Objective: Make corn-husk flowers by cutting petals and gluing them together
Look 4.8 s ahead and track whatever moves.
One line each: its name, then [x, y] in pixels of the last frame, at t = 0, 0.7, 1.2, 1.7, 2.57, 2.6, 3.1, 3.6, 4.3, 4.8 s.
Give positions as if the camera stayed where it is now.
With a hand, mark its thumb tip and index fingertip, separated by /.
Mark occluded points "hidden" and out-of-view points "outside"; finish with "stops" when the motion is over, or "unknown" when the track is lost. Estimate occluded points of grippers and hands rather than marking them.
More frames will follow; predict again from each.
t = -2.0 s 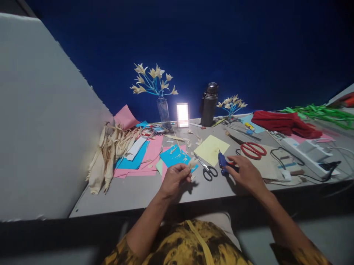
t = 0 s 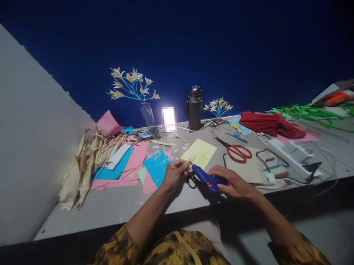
blue hot glue gun: [207, 179] [207, 180] [212, 178] [206, 183] [177, 205] stops
partly made corn-husk flower: [190, 163] [191, 163] [184, 159] [179, 164] [171, 170] [171, 170] [172, 175] [171, 177] [171, 170] [171, 170]
left hand: [191, 162]/[189, 169] [191, 163]/[189, 169] [185, 164]/[182, 167] [177, 168]/[175, 171] [167, 175]/[167, 177] [168, 175]/[167, 178] [171, 179]/[170, 183] [170, 179]/[169, 183] [170, 176]/[170, 180] [169, 174]/[168, 173]
right hand: [215, 184]/[208, 179] [216, 184]/[208, 178] [222, 182]/[213, 172] [213, 174]/[208, 169] [179, 161]/[178, 170] [179, 161]/[178, 170] [170, 169]/[176, 172] [173, 168]/[177, 171] [169, 177]/[173, 181] [169, 176]/[173, 179]

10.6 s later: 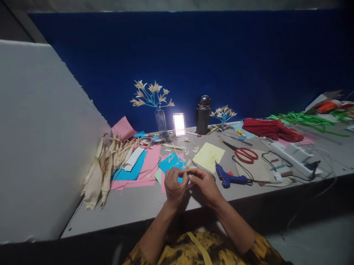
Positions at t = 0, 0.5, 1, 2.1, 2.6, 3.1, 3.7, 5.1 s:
partly made corn-husk flower: [189, 167] [187, 169] [178, 165] [167, 147] [170, 148] [171, 148] [171, 148] [185, 157]
small corn-husk petal: hidden hidden hidden hidden hidden [195, 139] [182, 154] [188, 158]
left hand: [184, 172]/[185, 177] [184, 172]/[184, 177] [177, 172]/[178, 175] [168, 150]/[168, 153] [170, 152]/[170, 154] [171, 152]/[171, 154] [173, 153]/[172, 155] [186, 161]/[185, 163]
right hand: [189, 176]/[186, 173] [190, 176]/[188, 174] [193, 177]/[193, 175] [199, 143]/[200, 145] [198, 145]/[200, 145] [194, 145]/[198, 144] [184, 156]/[184, 157] [187, 159]/[188, 162]

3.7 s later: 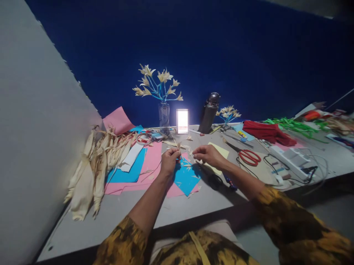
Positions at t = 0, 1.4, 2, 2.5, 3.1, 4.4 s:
partly made corn-husk flower: [179, 147] [196, 158] [192, 157] [191, 154] [196, 159] [196, 159]
small corn-husk petal: [191, 154] [198, 159] [195, 160] [194, 160] [199, 158] [198, 158]
left hand: [182, 152]/[180, 155] [197, 162]/[196, 164] [191, 161]/[190, 162] [193, 159]/[190, 162] [199, 166]/[193, 164] [199, 166]/[194, 166]
right hand: [194, 157]/[193, 157] [197, 160]/[198, 164] [196, 162]/[196, 166] [195, 164]/[195, 166] [198, 153]/[199, 159] [199, 160]/[195, 156]

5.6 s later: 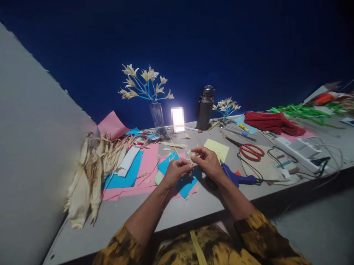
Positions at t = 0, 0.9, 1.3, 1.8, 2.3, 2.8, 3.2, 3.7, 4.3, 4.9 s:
partly made corn-husk flower: [191, 159] [190, 158] [189, 158] [192, 159] [190, 160] [193, 162] [201, 163] [209, 159] [210, 161] [211, 163]
small corn-husk petal: [192, 158] [191, 159] [191, 159] [193, 160] [191, 160] [194, 162] [202, 163] [210, 159] [210, 161] [211, 163]
left hand: [194, 166]/[191, 168] [189, 162]/[189, 167] [189, 162]/[190, 164] [188, 164]/[192, 165] [186, 164]/[187, 167] [188, 167]/[190, 170] [196, 168]/[199, 171] [205, 164]/[207, 167] stops
right hand: [192, 157]/[191, 153] [189, 163]/[191, 166] [188, 163]/[191, 167] [190, 162]/[191, 166] [192, 164]/[190, 166] [244, 184]/[235, 174] [246, 183]/[233, 173] [242, 185]/[231, 175] [229, 180]/[229, 179] [228, 182]/[231, 180]

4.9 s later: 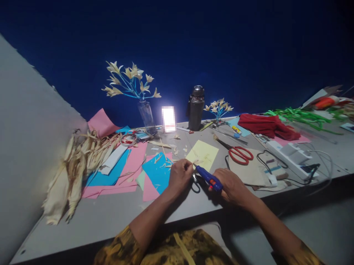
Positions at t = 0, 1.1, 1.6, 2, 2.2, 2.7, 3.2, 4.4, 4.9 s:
blue hot glue gun: [210, 179] [212, 181] [212, 177] [205, 187] stops
partly made corn-husk flower: [194, 165] [191, 163] [167, 155] [166, 164] [159, 166] [136, 166] [139, 167] [162, 167] [162, 169]
small corn-husk petal: [195, 165] [191, 163] [168, 156] [172, 167] [177, 167] [180, 165] hidden hidden hidden
left hand: [189, 168]/[192, 171] [189, 165]/[188, 167] [167, 160]/[166, 163] [163, 172]/[163, 172] [157, 173]/[156, 174] [138, 174]/[137, 176] [142, 173]/[141, 177] [165, 174]/[165, 177] [165, 174]/[163, 178]
right hand: [209, 186]/[213, 184] [216, 185]/[213, 179] [222, 179]/[216, 170] [173, 172]/[174, 177] [181, 168]/[181, 172] [182, 168]/[182, 170] [171, 166]/[172, 168] [162, 170]/[167, 170] [163, 171]/[166, 172]

